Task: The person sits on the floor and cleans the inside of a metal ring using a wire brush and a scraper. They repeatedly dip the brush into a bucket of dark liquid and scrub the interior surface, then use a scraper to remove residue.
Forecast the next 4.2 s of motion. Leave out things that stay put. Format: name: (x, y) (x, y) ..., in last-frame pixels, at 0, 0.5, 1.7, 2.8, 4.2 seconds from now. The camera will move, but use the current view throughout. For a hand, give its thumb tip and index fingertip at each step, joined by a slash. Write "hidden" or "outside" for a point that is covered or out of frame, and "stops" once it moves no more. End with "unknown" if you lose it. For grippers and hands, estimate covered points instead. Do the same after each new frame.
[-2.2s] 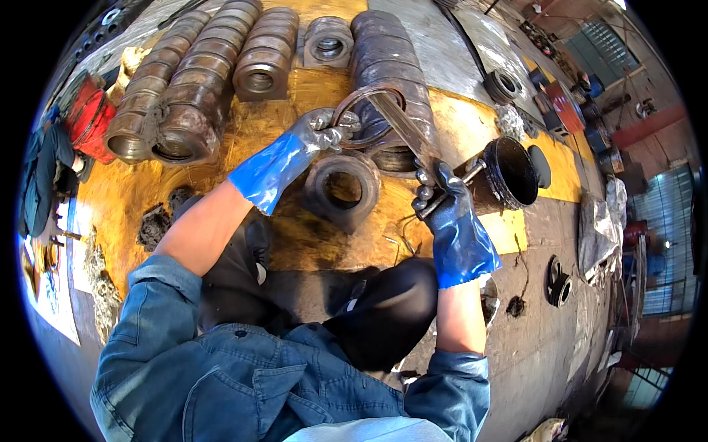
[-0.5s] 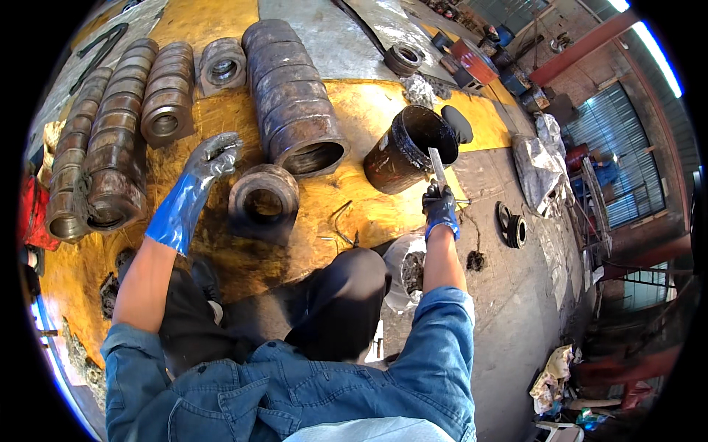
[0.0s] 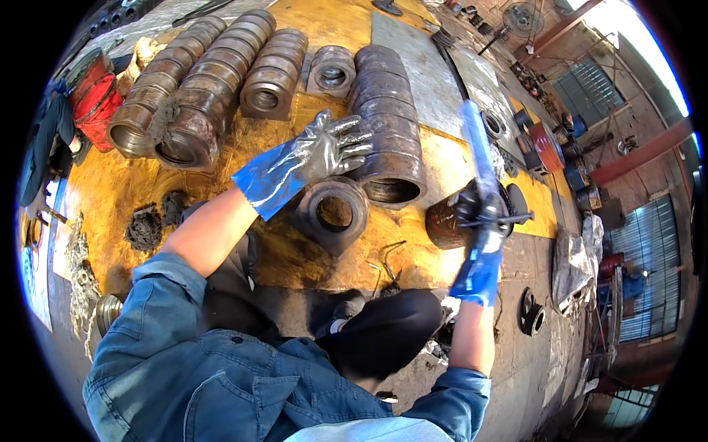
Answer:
flat metal scraper with a long bolt: (482, 164) (355, 139) (384, 149) (372, 156) (341, 170)
left hand: (328, 110)/(363, 121) (310, 98)/(359, 110) (349, 143)/(361, 129) (318, 99)/(340, 96) (338, 129)/(336, 102)
right hand: (490, 199)/(480, 190) (366, 179)/(367, 160) (387, 190)/(393, 172) (381, 191)/(382, 175) (362, 209)/(362, 182)

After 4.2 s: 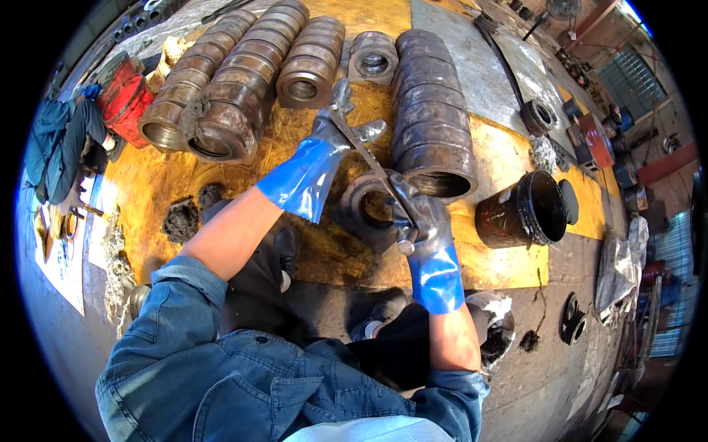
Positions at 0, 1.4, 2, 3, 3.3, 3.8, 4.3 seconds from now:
flat metal scraper with a long bolt: (375, 167) (435, 142) (422, 156) (453, 147) (418, 143) (385, 147) (380, 131)
left hand: (373, 118)/(371, 88) (367, 130)/(381, 86) (350, 89)/(373, 78) (374, 130)/(403, 122) (405, 182)/(424, 166) (402, 185)/(410, 183) (386, 156)/(400, 161)
right hand: (400, 211)/(399, 180) (441, 193)/(444, 174) (436, 202)/(442, 179) (459, 190)/(459, 176) (449, 181)/(423, 173) (429, 180)/(395, 178) (408, 178)/(386, 168)

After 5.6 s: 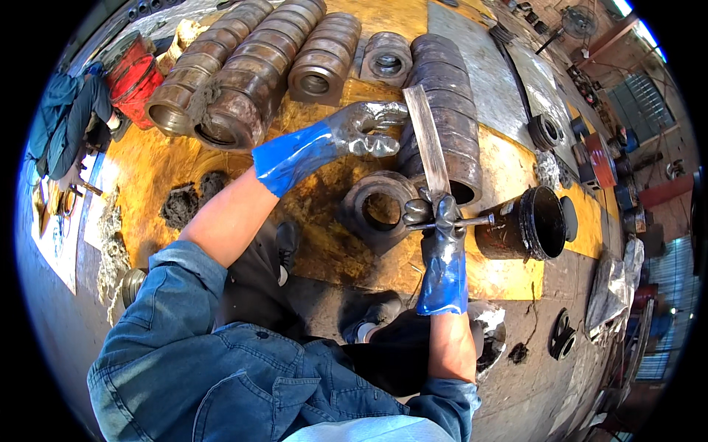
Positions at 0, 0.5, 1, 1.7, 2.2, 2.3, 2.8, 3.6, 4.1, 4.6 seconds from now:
flat metal scraper with a long bolt: hidden hidden (399, 160) (423, 152) (402, 150) (392, 158) (376, 158) (429, 157) (408, 171) (418, 166)
left hand: (395, 151)/(411, 112) (396, 157)/(412, 121) (397, 161)/(413, 120) (385, 126)/(409, 114) (358, 100)/(386, 103) (361, 101)/(380, 99) (386, 106)/(387, 86) (386, 124)/(380, 68) (383, 118)/(396, 77) (385, 117)/(384, 65)

